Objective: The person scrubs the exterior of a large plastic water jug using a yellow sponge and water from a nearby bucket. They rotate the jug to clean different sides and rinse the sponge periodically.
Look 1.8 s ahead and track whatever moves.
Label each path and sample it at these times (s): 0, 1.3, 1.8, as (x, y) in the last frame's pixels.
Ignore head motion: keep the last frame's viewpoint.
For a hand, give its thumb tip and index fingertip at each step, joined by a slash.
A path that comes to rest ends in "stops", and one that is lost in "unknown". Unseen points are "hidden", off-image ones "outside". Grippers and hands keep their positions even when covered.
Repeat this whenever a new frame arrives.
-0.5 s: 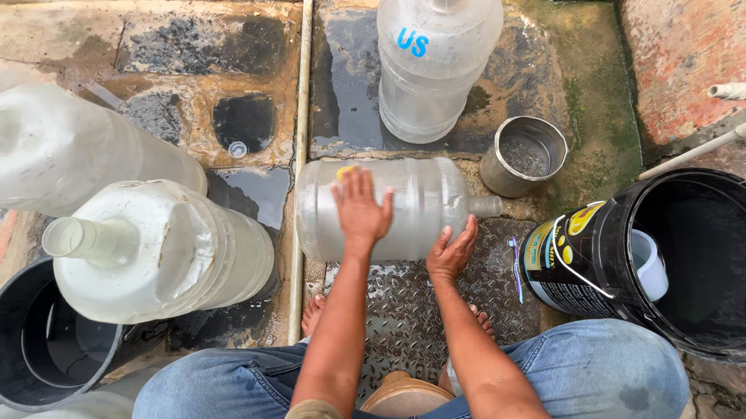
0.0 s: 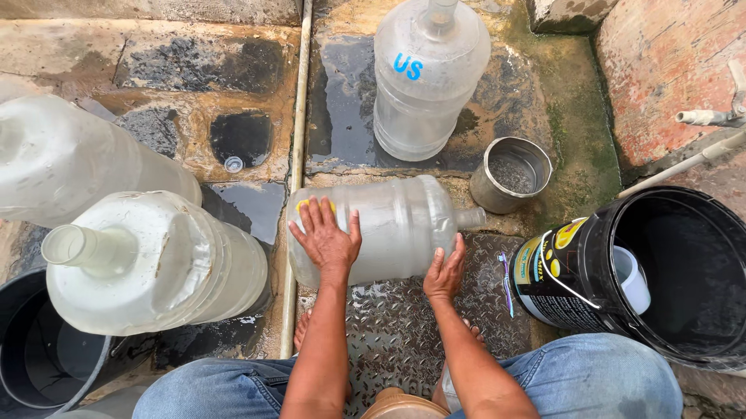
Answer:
large clear plastic water jug: (379, 229) (396, 226) (392, 231)
yellow sponge: (315, 208) (345, 194) (401, 202)
left hand: (357, 214)/(331, 197) (384, 209)/(360, 189) (411, 212)/(413, 205)
right hand: (440, 248)/(461, 236) (455, 239)/(480, 233) (452, 232)/(479, 225)

